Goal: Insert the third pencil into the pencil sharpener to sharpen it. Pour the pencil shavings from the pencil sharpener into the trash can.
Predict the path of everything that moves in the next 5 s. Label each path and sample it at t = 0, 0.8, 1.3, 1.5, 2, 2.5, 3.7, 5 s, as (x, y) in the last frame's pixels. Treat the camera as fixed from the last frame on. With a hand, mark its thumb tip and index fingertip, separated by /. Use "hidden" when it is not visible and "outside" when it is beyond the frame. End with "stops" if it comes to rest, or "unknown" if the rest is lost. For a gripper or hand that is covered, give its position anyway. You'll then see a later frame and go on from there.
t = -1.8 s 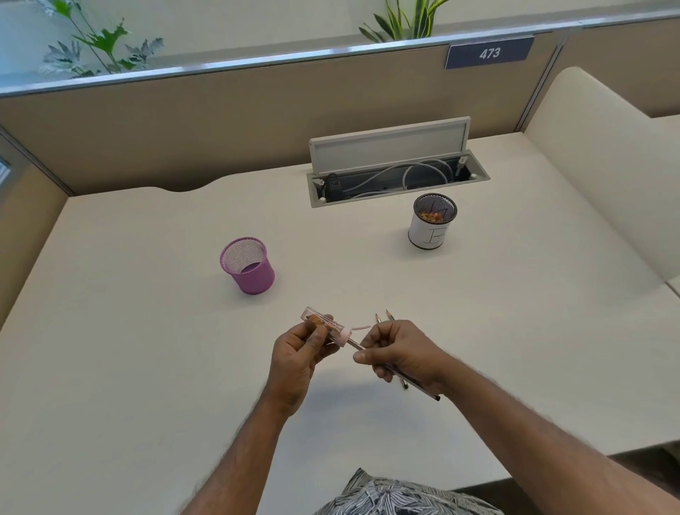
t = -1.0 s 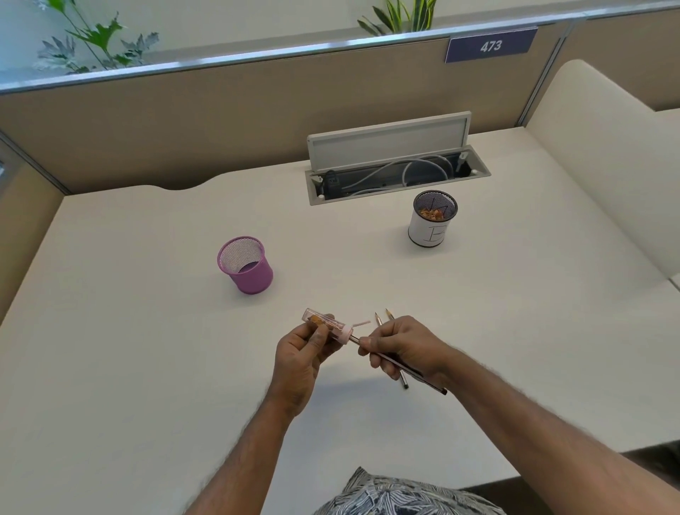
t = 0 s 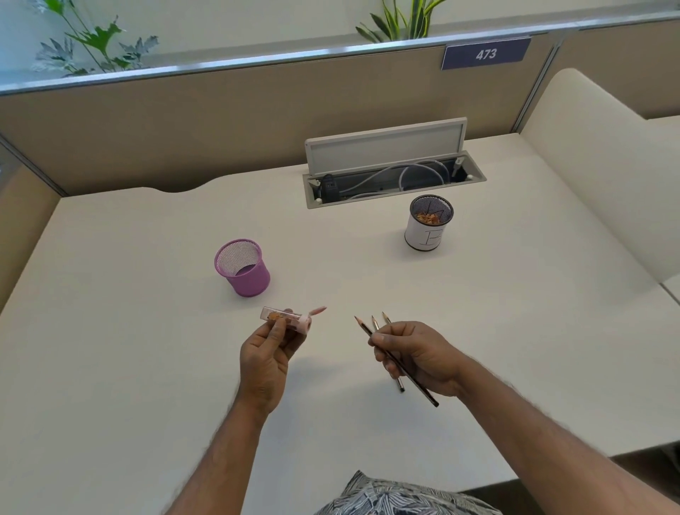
striped pencil: (396, 361) (394, 359) (363, 335) (366, 357) (363, 365) stops
pink sharpener head with lid: (304, 324) (315, 333) (310, 339) (307, 343) (303, 345) (304, 345) (343, 317) (399, 257)
clear sharpener shavings container: (278, 316) (290, 324) (286, 331) (283, 335) (279, 335) (280, 335) (322, 329) (382, 263)
left hand: (282, 322)/(299, 318) (293, 330)/(308, 325) (287, 336)/(302, 331) (283, 340)/(299, 336) (278, 339)/(293, 335) (280, 340)/(294, 335) (328, 333)/(324, 318) (404, 254)/(403, 245)
right hand: (372, 341)/(371, 347) (372, 346)/(377, 345) (361, 339)/(362, 339) (353, 337)/(357, 338) (350, 345)/(357, 349) (349, 346)/(359, 352) (344, 316)/(344, 313) (396, 259)/(393, 251)

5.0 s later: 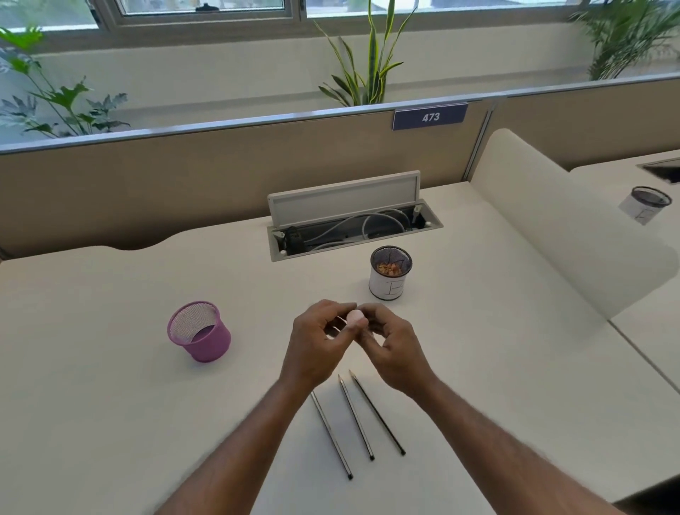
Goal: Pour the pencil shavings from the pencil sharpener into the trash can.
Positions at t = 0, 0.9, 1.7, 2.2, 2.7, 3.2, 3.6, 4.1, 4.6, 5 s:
pink sharpener head with lid: (356, 319) hidden hidden (388, 243) (382, 245) (384, 249) (386, 250) (383, 250) (379, 250) (377, 251)
clear sharpener shavings container: (340, 325) hidden (402, 248) (407, 248) (407, 241) (405, 243) (407, 240) (408, 243) (399, 273) (360, 320)
left hand: (361, 316)/(360, 305) (400, 240)/(397, 251) (398, 241)/(394, 250) (383, 236)/(384, 236) (377, 232)/(382, 250) (384, 234)/(384, 242) (387, 241)/(386, 247) (386, 236)/(381, 252) (377, 234)/(377, 249) (377, 236)/(377, 251)
right hand: (353, 321)/(350, 312) (398, 249)/(391, 252) (393, 250)/(399, 249) (409, 253)/(406, 240) (404, 244)/(399, 236) (401, 248)/(401, 235) (400, 249)/(403, 231) (399, 250)/(405, 236) (399, 283)/(399, 270) (360, 323)/(359, 313)

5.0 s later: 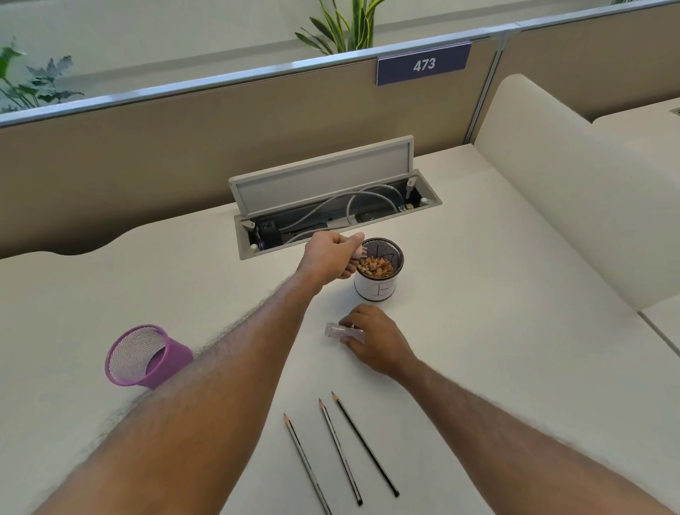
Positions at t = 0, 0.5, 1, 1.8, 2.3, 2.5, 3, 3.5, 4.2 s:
pink sharpener head with lid: (359, 251) (359, 251) (358, 251) (360, 249) (361, 249) (365, 251) (375, 245) stops
left hand: (358, 232)/(358, 249) (359, 232)/(359, 250) (357, 230)/(358, 248) (361, 230)/(360, 247) (361, 229)/(361, 247) (368, 230)/(366, 250) (378, 226)/(373, 250) (380, 225)/(373, 247) (375, 227)/(372, 244)
right hand: (342, 337)/(341, 324) (345, 344)/(344, 326) (340, 344)/(346, 325) (344, 347)/(344, 317) (344, 342)/(355, 313) (385, 269)/(389, 262) (381, 249)/(379, 242) (384, 248)/(380, 245) (379, 251)/(381, 242)

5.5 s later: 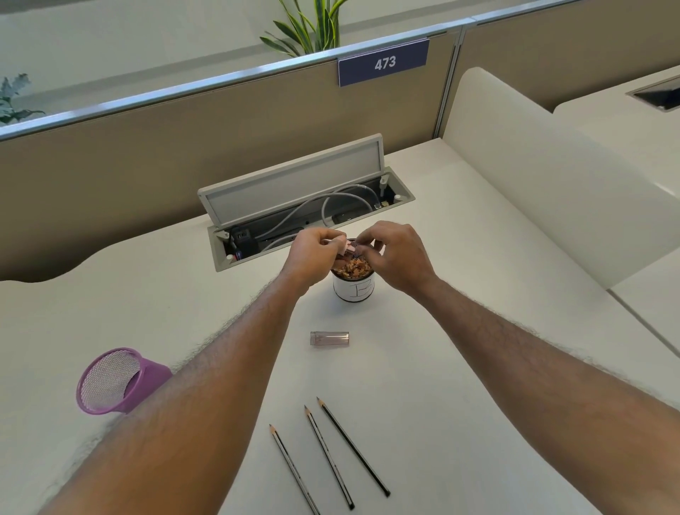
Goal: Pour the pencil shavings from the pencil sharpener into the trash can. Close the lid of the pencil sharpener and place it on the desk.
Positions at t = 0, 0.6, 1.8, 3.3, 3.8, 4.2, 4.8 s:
pink sharpener head with lid: (348, 247) (310, 269) (269, 351) (279, 350) (286, 347) (286, 350) (286, 355)
clear sharpener shavings container: (329, 339) (329, 339) (293, 342) (300, 347) (307, 344) (306, 345) (303, 348)
left hand: (341, 239)/(345, 236) (297, 254)/(311, 267) (260, 343)/(267, 343) (270, 333)/(281, 352) (279, 336)/(285, 340) (288, 353)/(284, 340) (287, 358)/(283, 351)
right hand: (359, 245)/(359, 242) (333, 333)/(334, 318) (291, 355)/(290, 334) (288, 361)/(284, 343) (293, 353)/(294, 336) stops

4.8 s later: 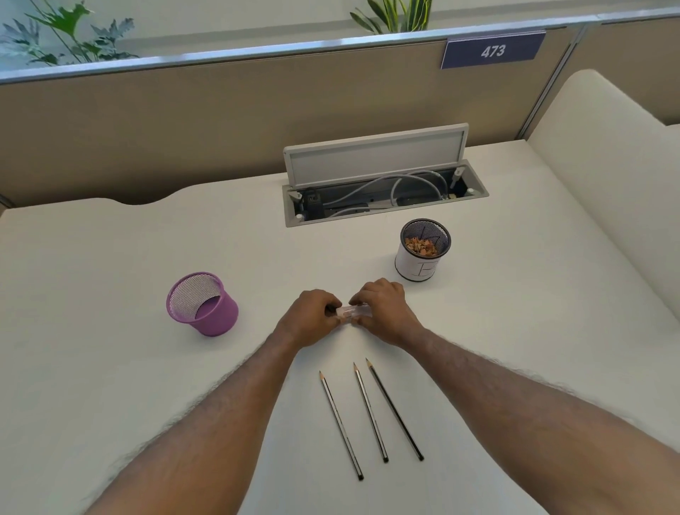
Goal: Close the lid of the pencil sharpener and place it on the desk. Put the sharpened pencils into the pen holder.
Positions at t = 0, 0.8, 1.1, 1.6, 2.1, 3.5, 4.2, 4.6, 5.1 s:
striped pencil: (340, 425) (340, 425) (340, 425) (342, 428) (328, 418) (177, 289) (186, 287) stops
striped pencil: (370, 412) (370, 412) (370, 412) (362, 410) (345, 412) (204, 284) (195, 288) stops
dark pencil: (394, 409) (394, 409) (394, 409) (394, 409) (394, 409) (394, 409) (394, 409) (394, 409) (387, 428)
left hand: (345, 317)/(341, 310) (319, 334)/(309, 308) (314, 364)/(306, 376) (336, 393)/(318, 410) (320, 396)/(318, 395) (172, 274)/(170, 274) (173, 279)/(169, 281) (189, 342)/(187, 355) (254, 392)/(252, 395)
right hand: (351, 317)/(351, 301) (352, 326)/(352, 291) (364, 341)/(369, 336) (352, 402)/(365, 404) (342, 398)/(346, 408) (199, 281)/(204, 278) (207, 282)/(210, 265) (298, 312)/(298, 300) (366, 378)/(382, 374)

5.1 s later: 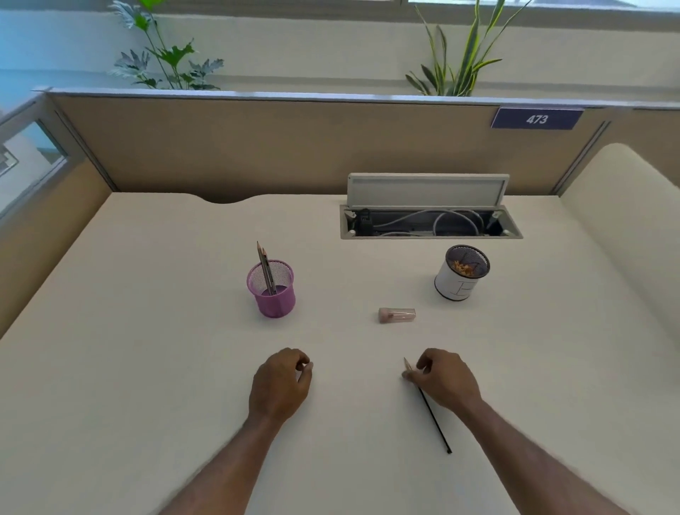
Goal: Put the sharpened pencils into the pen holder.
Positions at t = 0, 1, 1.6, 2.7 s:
dark pencil: (428, 407) (305, 267) (278, 263) (270, 267)
left hand: (306, 367)/(305, 368) (261, 310)/(261, 310) (256, 306)/(256, 302) (256, 308)/(255, 306)
right hand: (405, 372)/(419, 371) (320, 246)/(316, 246) (281, 252)/(281, 250) (305, 260)/(304, 254)

